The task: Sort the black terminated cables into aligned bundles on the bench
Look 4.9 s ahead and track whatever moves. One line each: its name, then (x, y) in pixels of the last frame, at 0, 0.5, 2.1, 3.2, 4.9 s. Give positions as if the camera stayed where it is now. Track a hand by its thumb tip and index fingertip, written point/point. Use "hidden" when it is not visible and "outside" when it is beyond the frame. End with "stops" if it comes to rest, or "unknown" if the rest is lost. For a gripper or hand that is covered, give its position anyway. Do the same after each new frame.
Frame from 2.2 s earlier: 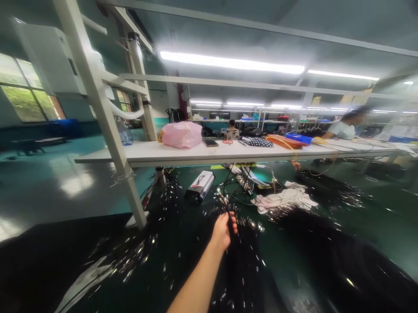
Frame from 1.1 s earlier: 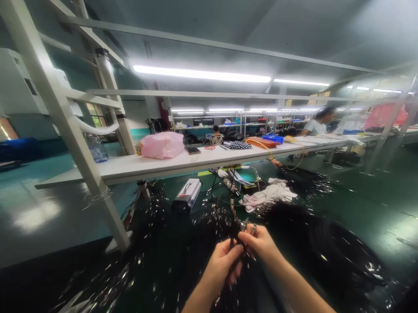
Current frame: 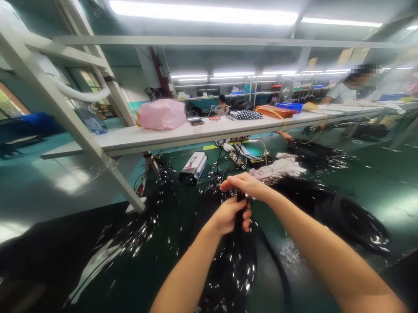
black cable bundle: (251, 233) (181, 284) (244, 238) (236, 293) (283, 200)
left hand: (250, 198)/(249, 205) (141, 235)/(142, 236) (244, 205)/(245, 210) (215, 174)/(225, 192) (254, 160)/(252, 166)
right hand: (227, 176)/(220, 184) (204, 276)/(206, 278) (269, 231)/(260, 215) (263, 251)/(266, 227) (291, 215)/(280, 210)

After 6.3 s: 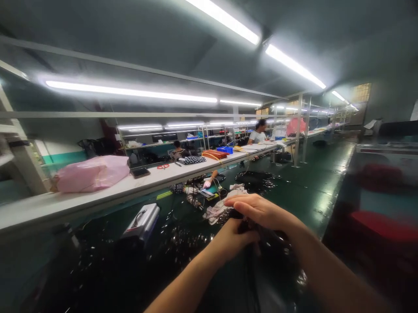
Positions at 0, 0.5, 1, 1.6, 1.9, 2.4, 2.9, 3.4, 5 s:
black cable bundle: (250, 261) (255, 229) (280, 217) (275, 184) (267, 195) (271, 199) hidden hidden (262, 225)
left hand: (260, 235)/(262, 239) (248, 205)/(249, 214) (230, 177)/(231, 179) (236, 158)/(241, 159) unknown
right hand: (237, 203)/(224, 205) (243, 198)/(231, 193) (271, 198)/(270, 202) (262, 179)/(258, 182) (263, 180)/(263, 182) unknown

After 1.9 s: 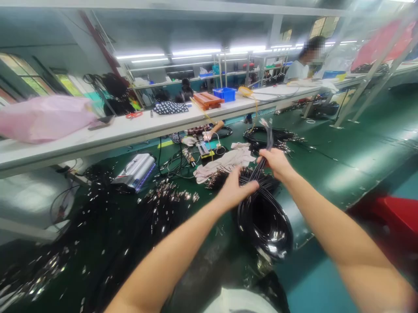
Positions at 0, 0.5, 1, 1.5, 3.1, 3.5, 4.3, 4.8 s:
black cable bundle: (251, 184) (262, 190) hidden hidden (264, 212) stops
black cable bundle: hidden hidden hidden hidden outside outside outside (79, 305)

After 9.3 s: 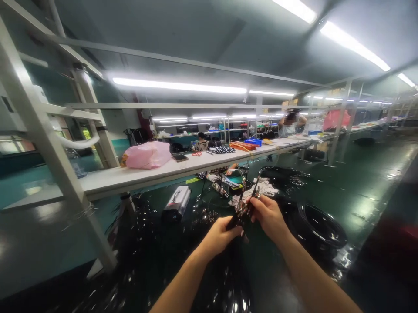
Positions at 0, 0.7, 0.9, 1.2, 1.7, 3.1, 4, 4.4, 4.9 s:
black cable bundle: (239, 222) (249, 225) (247, 226) (242, 227) (240, 230) (264, 252) (276, 213) (291, 203) (294, 196)
left hand: (244, 226)/(246, 229) (250, 236)/(249, 244) (249, 235)/(250, 241) (245, 230)/(247, 234) (245, 237)/(247, 236) (271, 225)/(270, 236) (264, 176)/(263, 180) (280, 175)/(279, 179) (286, 176)/(284, 182)
right hand: (251, 197)/(247, 203) (261, 196)/(256, 188) (264, 192)/(261, 191) (265, 191)/(262, 192) (258, 197)/(258, 207) (261, 216)/(252, 189) (275, 213)/(266, 213) (285, 192)/(281, 199) (288, 187)/(284, 195)

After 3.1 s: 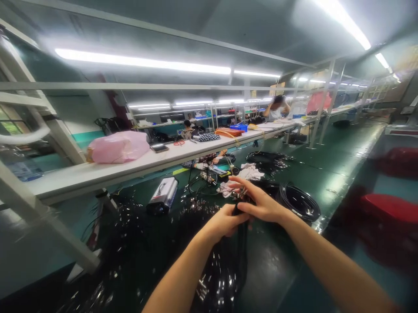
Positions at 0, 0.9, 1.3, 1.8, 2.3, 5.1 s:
black cable bundle: (242, 239) (257, 199) (272, 187) (276, 180) (280, 177) hidden
left hand: (250, 211)/(250, 221) (246, 162)/(245, 166) (262, 160)/(262, 164) (269, 160)/(267, 166) (247, 157)/(251, 157) (159, 268)/(165, 260)
right hand: (240, 204)/(231, 177) (256, 198)/(248, 199) (267, 176)/(263, 183) (271, 171)/(266, 179) (289, 183)/(276, 182) unknown

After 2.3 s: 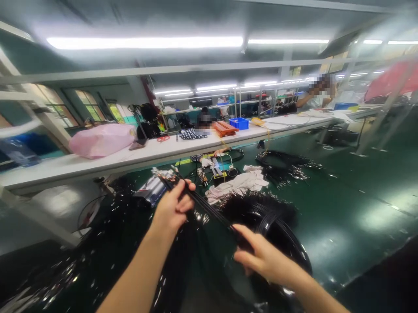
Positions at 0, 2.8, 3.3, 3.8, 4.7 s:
large looped pile of black cables: (165, 267) (165, 267) (165, 267) (166, 256) (156, 278)
left hand: (189, 183)/(195, 184) (99, 276)/(112, 267) (109, 244)/(113, 241) (78, 263)/(89, 257) (52, 277)/(62, 273)

